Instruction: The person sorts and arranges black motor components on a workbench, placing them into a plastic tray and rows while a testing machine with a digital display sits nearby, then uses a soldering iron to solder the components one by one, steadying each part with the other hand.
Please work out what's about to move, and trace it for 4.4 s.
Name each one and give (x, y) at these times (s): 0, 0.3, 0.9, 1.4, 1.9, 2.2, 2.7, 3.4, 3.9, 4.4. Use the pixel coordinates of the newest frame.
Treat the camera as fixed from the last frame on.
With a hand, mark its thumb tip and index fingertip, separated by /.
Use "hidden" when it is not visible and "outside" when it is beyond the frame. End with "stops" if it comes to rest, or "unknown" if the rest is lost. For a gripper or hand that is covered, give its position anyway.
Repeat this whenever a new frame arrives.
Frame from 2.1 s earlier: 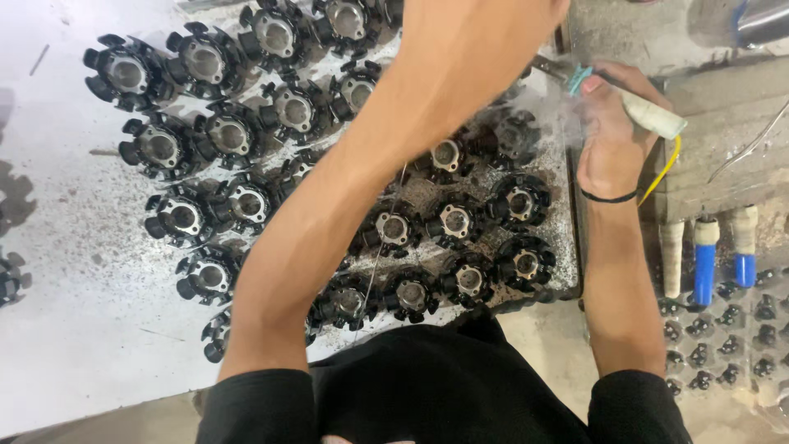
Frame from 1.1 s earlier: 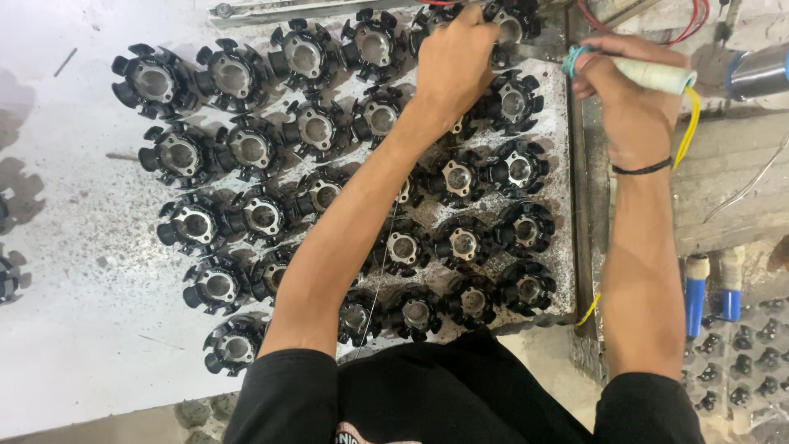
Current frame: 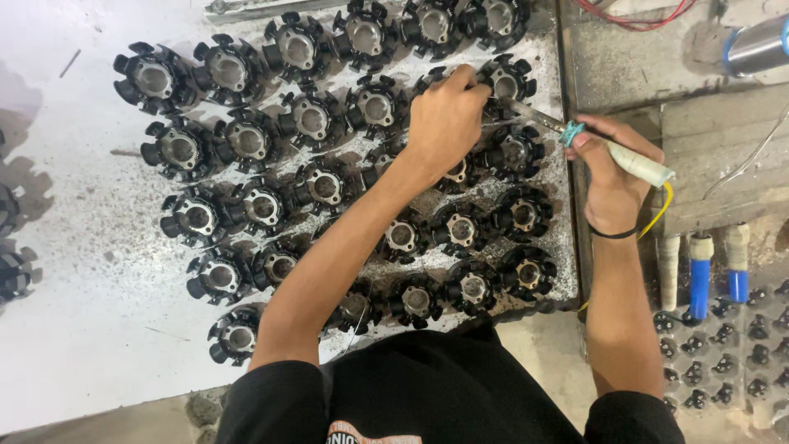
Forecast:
soldering iron with white handle and teal collar: (592, 142) (577, 142) (553, 73) (531, 48) (525, 32) (539, 10) (540, 148) (540, 111) (549, 224) (530, 214)
thin silver solder wire: (380, 261) (377, 269) (358, 209) (360, 228) (364, 225) (371, 221) (357, 264) (354, 277) hidden hidden
left hand: (470, 106)/(480, 99) (475, 106)/(489, 94) (402, 40)/(413, 14) (407, 51)/(416, 36) (416, 47)/(424, 33) (402, 31)/(406, 19) (409, 121)/(421, 108) (417, 106)/(423, 99) (417, 190)/(431, 172) (430, 194)/(439, 179)
right hand: (582, 138)/(582, 121) (562, 142)/(569, 127) (544, 68)/(541, 52) (519, 44)/(518, 32) (505, 26)/(506, 15) (523, 10)/(521, 2) (531, 142)/(530, 126) (526, 110)/(527, 94) (539, 217)/(543, 200) (512, 205)/(519, 189)

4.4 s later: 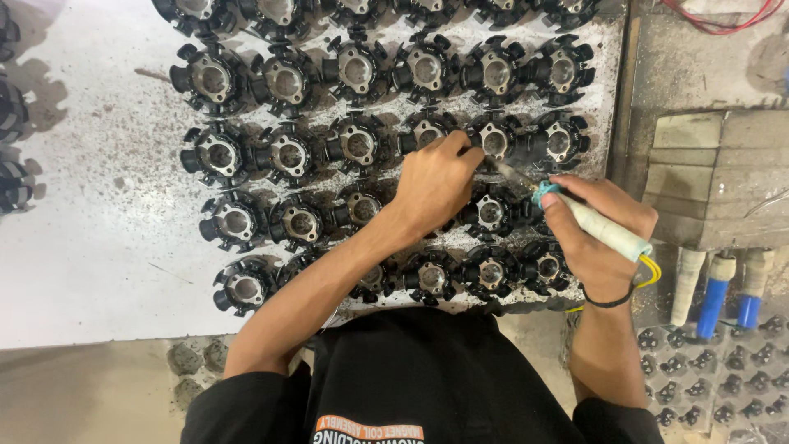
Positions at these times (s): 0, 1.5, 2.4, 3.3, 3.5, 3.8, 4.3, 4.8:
soldering iron with white handle and teal collar: (567, 207) (565, 291) (547, 363) (571, 347) (510, 355) (502, 358) (490, 372) (529, 348)
thin silver solder wire: hidden hidden (347, 322) (322, 323) (317, 323) (308, 326) (311, 328) (314, 314)
left hand: (460, 173)/(472, 159) (456, 242)/(469, 227) (448, 298)/(462, 287) (414, 295)/(431, 284) (388, 303)/(411, 283) (387, 309)/(409, 289) (401, 314)/(418, 296) (381, 318)/(401, 300)
right hand: (550, 195)/(561, 179) (556, 285)/(563, 265) (539, 360)/(548, 340) (563, 346)/(563, 328) (513, 355)/(516, 331) (496, 354)/(500, 331) (477, 358)/(488, 340) (521, 338)/(522, 319)

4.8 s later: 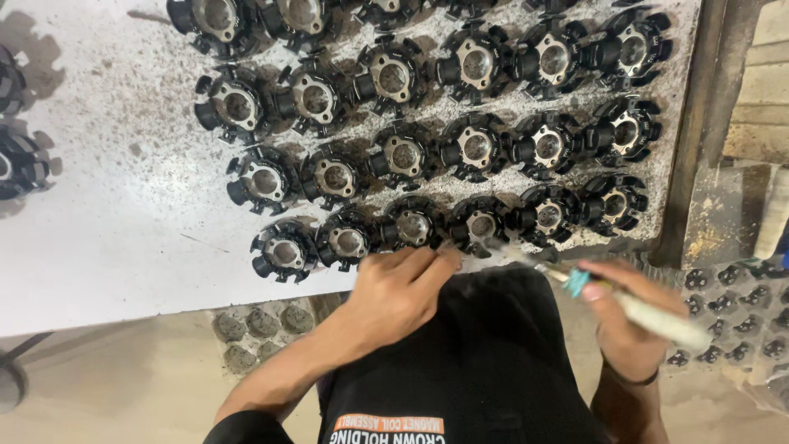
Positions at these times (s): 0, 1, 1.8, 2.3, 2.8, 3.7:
soldering iron with white handle and teal collar: (595, 292) (566, 225) (575, 309) (572, 305) (604, 178) (586, 103)
thin silver solder wire: (356, 273) (360, 244) (352, 280) (362, 277) hidden hidden
left hand: (431, 271)/(454, 249) (452, 194)/(462, 170) (441, 257)/(455, 236) (454, 261)/(464, 243) (416, 105)/(443, 77) (447, 102)/(456, 82)
right hand: (587, 281)/(585, 262) (541, 211)/(555, 187) (570, 306)/(573, 281) (561, 296)/(567, 273) (603, 181)/(605, 160) (565, 91)/(572, 79)

